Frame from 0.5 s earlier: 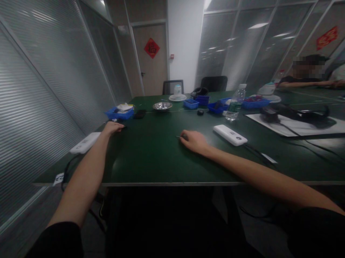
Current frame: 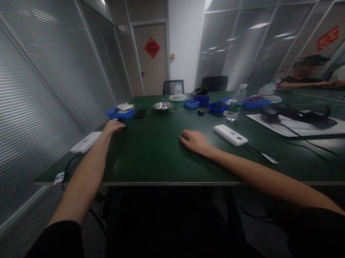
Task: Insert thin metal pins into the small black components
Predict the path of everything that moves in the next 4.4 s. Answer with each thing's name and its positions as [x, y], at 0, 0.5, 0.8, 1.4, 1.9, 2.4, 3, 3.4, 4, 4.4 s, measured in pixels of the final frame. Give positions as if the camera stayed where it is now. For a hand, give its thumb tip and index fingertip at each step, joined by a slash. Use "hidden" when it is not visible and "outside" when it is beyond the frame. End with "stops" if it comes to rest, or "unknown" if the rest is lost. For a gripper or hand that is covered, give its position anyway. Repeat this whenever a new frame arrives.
small black component: [126, 128] [135, 127] [140, 127] [171, 137] [171, 138] [171, 137] [172, 137] [175, 138] [169, 139] [140, 127]

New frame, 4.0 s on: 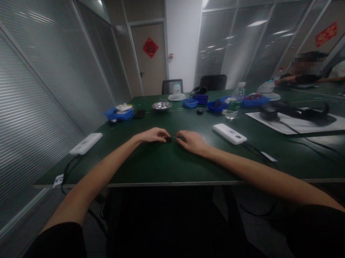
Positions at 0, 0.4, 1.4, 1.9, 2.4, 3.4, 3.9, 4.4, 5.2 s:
small black component: [169, 139] [139, 127] [125, 127] [125, 127] [125, 127] [125, 127] [125, 127] [125, 127] [167, 135]
left hand: [166, 142]/[170, 139] [138, 131]/[140, 128] [123, 125]/[120, 125] [123, 125]/[122, 124] [125, 125]/[125, 123] [125, 126]/[125, 126] [126, 126]/[124, 125] [125, 127]/[125, 126] [165, 136]/[167, 135]

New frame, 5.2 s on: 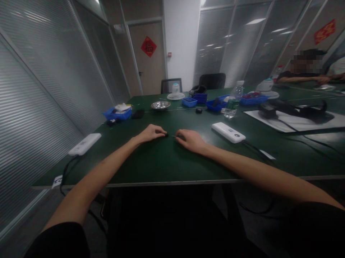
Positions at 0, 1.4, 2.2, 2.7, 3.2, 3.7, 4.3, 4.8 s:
small black component: [166, 135] [172, 139] [174, 141] [130, 126] [127, 127] stops
left hand: [164, 136]/[167, 134] [172, 139]/[174, 137] [170, 143]/[174, 141] [129, 128]/[130, 126] [121, 128]/[121, 125] [121, 124]/[121, 123] [126, 125]/[125, 124] [128, 127]/[128, 125]

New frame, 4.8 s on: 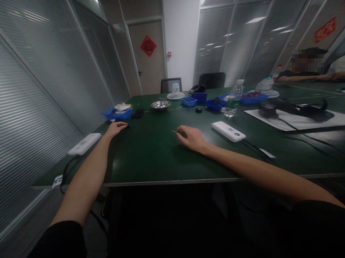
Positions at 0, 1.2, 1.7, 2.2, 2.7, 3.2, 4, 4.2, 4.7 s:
small black component: [127, 127] [127, 127] [127, 127] [127, 127] [128, 128] [168, 135] [169, 135] [169, 136] [171, 137]

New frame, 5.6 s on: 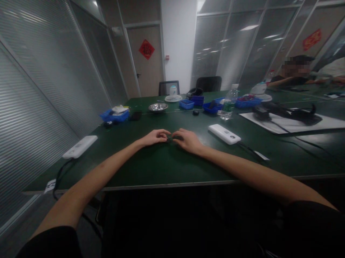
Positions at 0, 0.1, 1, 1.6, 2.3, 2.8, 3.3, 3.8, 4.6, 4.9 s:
small black component: [168, 139] [168, 139] [160, 134] [125, 129] stops
left hand: [167, 141]/[171, 135] [167, 142]/[171, 134] [159, 137]/[161, 134] [122, 128]/[123, 127] [117, 128]/[116, 128] [120, 127]/[120, 127] [120, 126]/[119, 126] [123, 126]/[121, 126] [127, 129]/[126, 127] unknown

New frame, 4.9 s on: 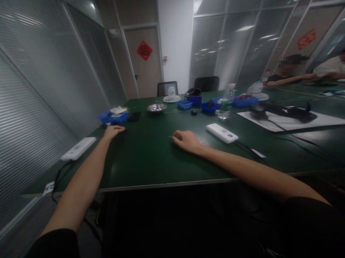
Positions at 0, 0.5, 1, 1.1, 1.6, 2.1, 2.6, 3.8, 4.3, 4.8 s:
small black component: [124, 130] [124, 130] [123, 130] [124, 131] [125, 130] [152, 132] [165, 137] [168, 140] [169, 139] [160, 133]

